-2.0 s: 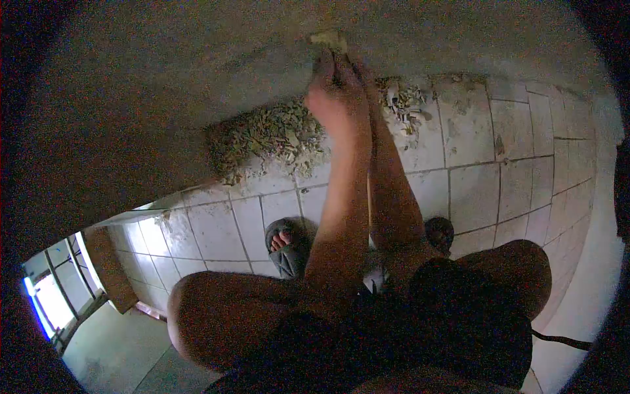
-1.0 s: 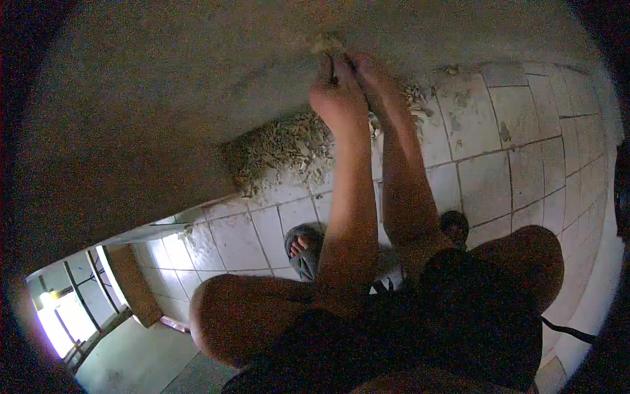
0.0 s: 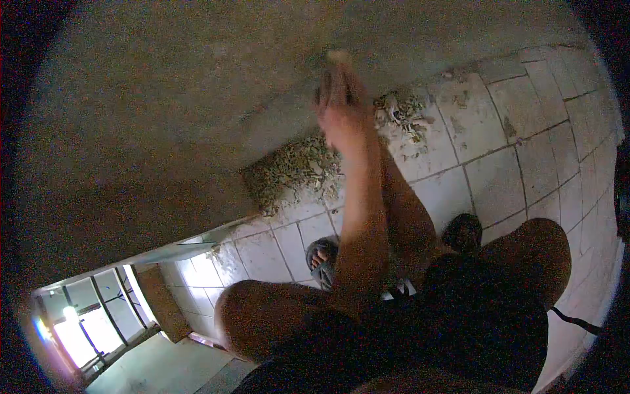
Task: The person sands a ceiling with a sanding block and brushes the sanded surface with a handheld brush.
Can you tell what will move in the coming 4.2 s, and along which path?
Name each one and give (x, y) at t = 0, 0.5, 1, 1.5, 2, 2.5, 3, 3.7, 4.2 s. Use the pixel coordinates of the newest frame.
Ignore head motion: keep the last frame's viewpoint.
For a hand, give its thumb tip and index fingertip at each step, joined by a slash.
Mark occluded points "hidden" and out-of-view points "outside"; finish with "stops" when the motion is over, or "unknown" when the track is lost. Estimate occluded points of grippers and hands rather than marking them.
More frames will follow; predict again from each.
hand scraper with pale blade and wooden handle: (340, 60) (306, 86) (313, 81) (334, 47) (312, 88) (320, 77) (335, 47) (331, 56) (333, 51)
left hand: (356, 75)/(342, 58) (319, 97)/(309, 89) (324, 90)/(314, 82) (346, 67)/(334, 56) (324, 94)/(317, 90) (328, 90)/(317, 84) (345, 70)/(336, 62) (340, 77)/(324, 70) (352, 58)/(341, 53)
right hand: (318, 96)/(318, 74) (290, 117)/(299, 107) (316, 113)/(310, 92) (310, 86)/(318, 66) (315, 129)/(322, 113) (312, 121)/(314, 99) (317, 74)/(324, 58) (313, 97)/(321, 74) (322, 83)/(325, 58)

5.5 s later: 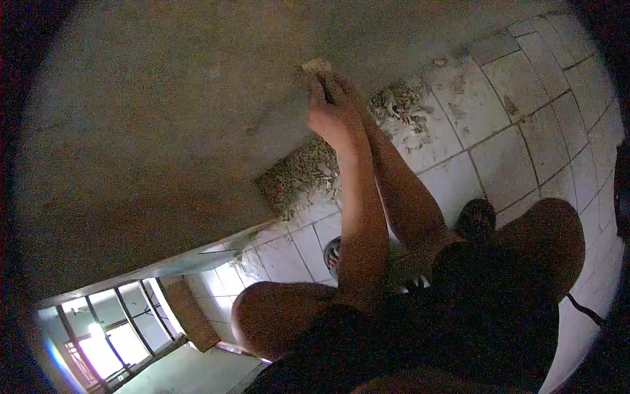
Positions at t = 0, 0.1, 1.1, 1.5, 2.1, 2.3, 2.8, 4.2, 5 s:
hand scraper with pale blade and wooden handle: (318, 68) (316, 66) (323, 52) (330, 51) (333, 52) (323, 56) (326, 43) (327, 47) (322, 30)
left hand: (327, 77)/(318, 69) (328, 72)/(314, 64) (334, 55)/(316, 47) (341, 57)/(331, 52) (342, 60)/(326, 53) (336, 64)/(324, 58) (340, 49)/(336, 47) (337, 56)/(326, 50) (336, 34)/(324, 32)
right hand: (314, 101)/(320, 85) (311, 94)/(311, 78) (311, 73)/(312, 48) (325, 58)/(325, 31) (314, 88)/(316, 59) (314, 94)/(311, 67) unknown

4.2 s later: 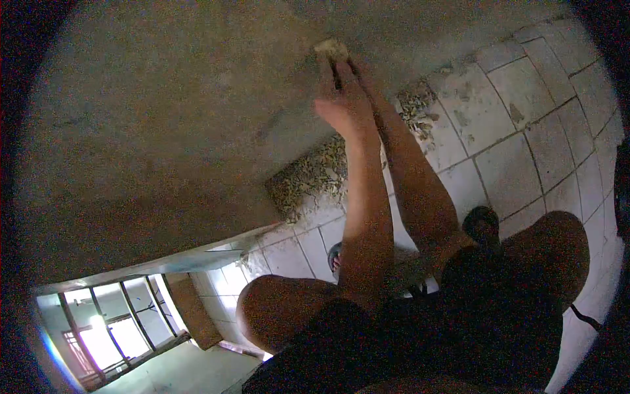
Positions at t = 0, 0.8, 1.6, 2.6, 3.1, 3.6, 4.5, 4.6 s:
hand scraper with pale blade and wooden handle: (332, 50) (326, 34) (330, 43) (284, 5) (307, 36) (304, 28) (309, 41) (312, 41)
left hand: (341, 59)/(331, 53) (339, 37)/(329, 35) (342, 47)/(337, 45) (321, 39)/(298, 5) (316, 46)/(305, 42) (319, 31)/(304, 31) (316, 48)/(308, 43) (319, 48)/(313, 45)

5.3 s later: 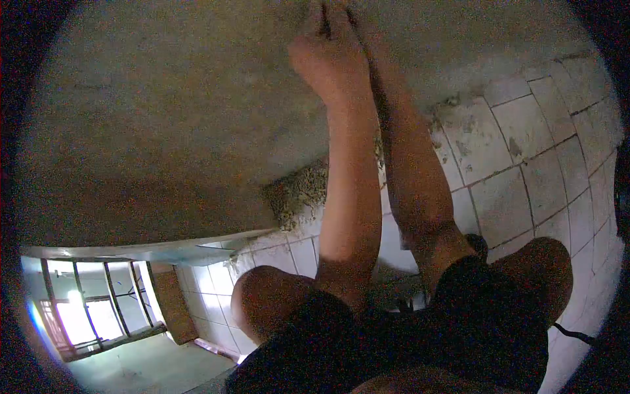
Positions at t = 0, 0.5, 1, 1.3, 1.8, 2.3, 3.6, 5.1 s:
hand scraper with pale blade and wooden handle: (337, 49) (338, 46) (328, 11) (335, 13) (347, 43) (339, 32) (324, 17) (333, 28)
left hand: (341, 11)/(327, 8) (345, 58)/(330, 51) (339, 19)/(333, 20) (342, 22)/(323, 16) (353, 44)/(341, 50) (342, 55)/(327, 26) (338, 36)/(331, 13) (360, 66)/(351, 38)
right hand: (332, 19)/outside (339, 61)/(344, 35) (338, 36)/(342, 13) (340, 45)/(343, 22) (363, 85)/(365, 70) (340, 69)/(342, 48) (331, 70)/(338, 49) (342, 64)/(339, 54)

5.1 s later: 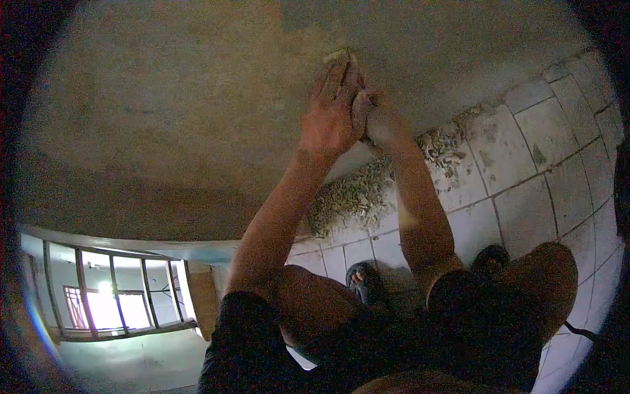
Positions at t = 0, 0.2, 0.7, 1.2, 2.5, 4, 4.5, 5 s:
hand scraper with pale blade and wooden handle: (343, 60) (334, 53) (333, 55) (327, 49) (322, 40) (296, 43) (300, 39) (325, 92)
left hand: (366, 94)/(357, 68) (363, 86)/(359, 66) (359, 85)/(350, 60) (352, 76)/(343, 52) (349, 66)/(339, 42) (306, 72)/(303, 50) (305, 60)/(301, 37) (309, 36)/(308, 19)
right hand: (353, 92)/(353, 80) (356, 82)/(353, 73) (358, 82)/(353, 71) (354, 75)/(353, 66) (353, 64)/(350, 65) (308, 81)/(310, 61) (310, 62)/(313, 47) (316, 40)/(321, 26)

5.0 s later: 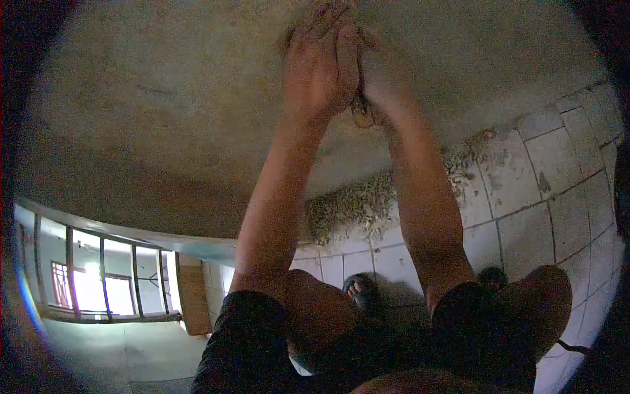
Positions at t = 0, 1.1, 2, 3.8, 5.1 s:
hand scraper with pale blade and wooden handle: (356, 98) (384, 158) (390, 90) (389, 61) (360, 38)
left hand: (352, 36)/(351, 18) (359, 151)/(349, 148) (419, 126)/(403, 95) (420, 101)/(410, 66) (396, 80)/(380, 45)
right hand: (353, 42)/(357, 29) (372, 145)/(374, 148) (411, 105)/(401, 86) (401, 81)/(391, 54) (392, 65)/(383, 40)

